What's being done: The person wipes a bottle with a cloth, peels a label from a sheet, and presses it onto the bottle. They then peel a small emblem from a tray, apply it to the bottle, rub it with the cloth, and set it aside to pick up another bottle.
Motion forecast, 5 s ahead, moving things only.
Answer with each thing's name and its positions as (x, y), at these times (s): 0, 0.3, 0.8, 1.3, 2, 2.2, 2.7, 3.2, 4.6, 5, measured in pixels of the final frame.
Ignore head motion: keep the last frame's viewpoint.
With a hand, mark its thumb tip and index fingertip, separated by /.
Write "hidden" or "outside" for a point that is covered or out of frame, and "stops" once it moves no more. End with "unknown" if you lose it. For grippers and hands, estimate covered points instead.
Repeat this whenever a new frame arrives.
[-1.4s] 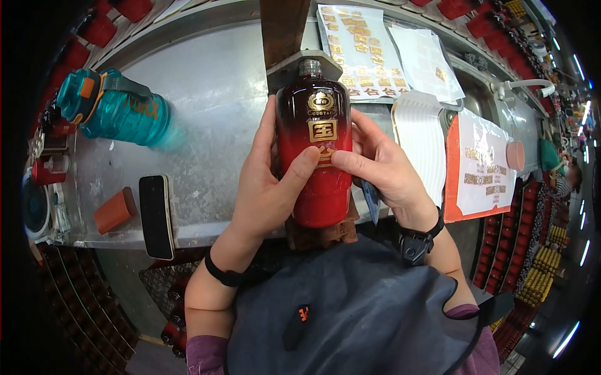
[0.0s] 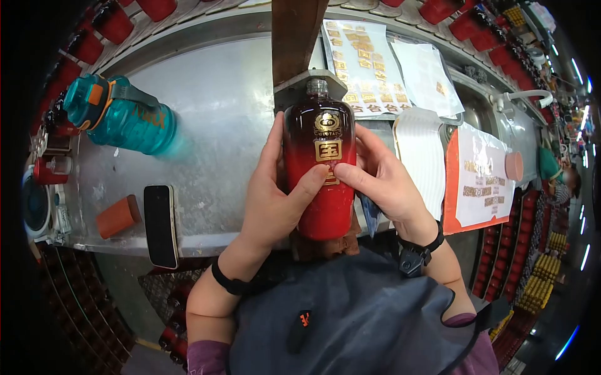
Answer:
blue squeegee card: (369, 213) (375, 198) (374, 196) (387, 113) (362, 113) (337, 182) (345, 171) (344, 179) (352, 142) (348, 139)
left hand: (320, 167)/(283, 116) (319, 148)/(284, 107) (316, 146)/(285, 104) (322, 140)/(301, 97) (325, 192)/(274, 104) (330, 236)/(280, 114) (323, 214)/(276, 110) (324, 235)/(278, 114) (319, 232)/(296, 150) (322, 232)/(295, 149)
right hand: (336, 167)/(341, 123) (340, 151)/(344, 112) (345, 142)/(346, 113) (387, 110)/(381, 75) (362, 131)/(345, 106) (356, 204)/(332, 187) (368, 180)/(339, 157) (364, 204)/(336, 190) (350, 166)/(338, 148) (368, 154)/(340, 131)

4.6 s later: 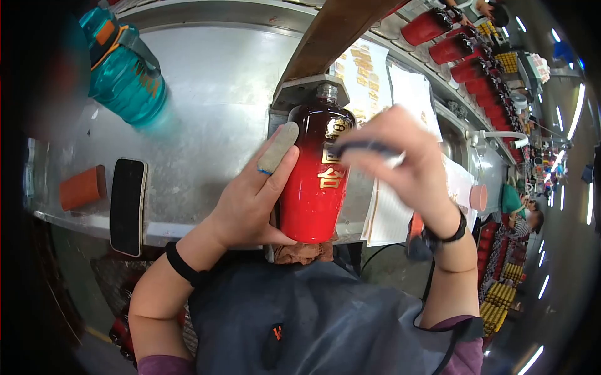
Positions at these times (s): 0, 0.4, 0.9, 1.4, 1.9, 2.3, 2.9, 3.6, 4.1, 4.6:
blue squeegee card: (362, 149) (357, 146) (358, 145) (360, 151) (340, 182) (336, 189) (375, 136) (349, 164) (341, 191) (379, 123)
right hand: (355, 171)/(349, 152) (370, 164)/(355, 137) (369, 158)/(357, 131) (375, 157)/(357, 133) (353, 212)/(333, 195) (346, 207)/(331, 192) (363, 157)/(367, 140) (364, 194)/(346, 161) (359, 188)/(348, 165) (370, 123)/(373, 110)

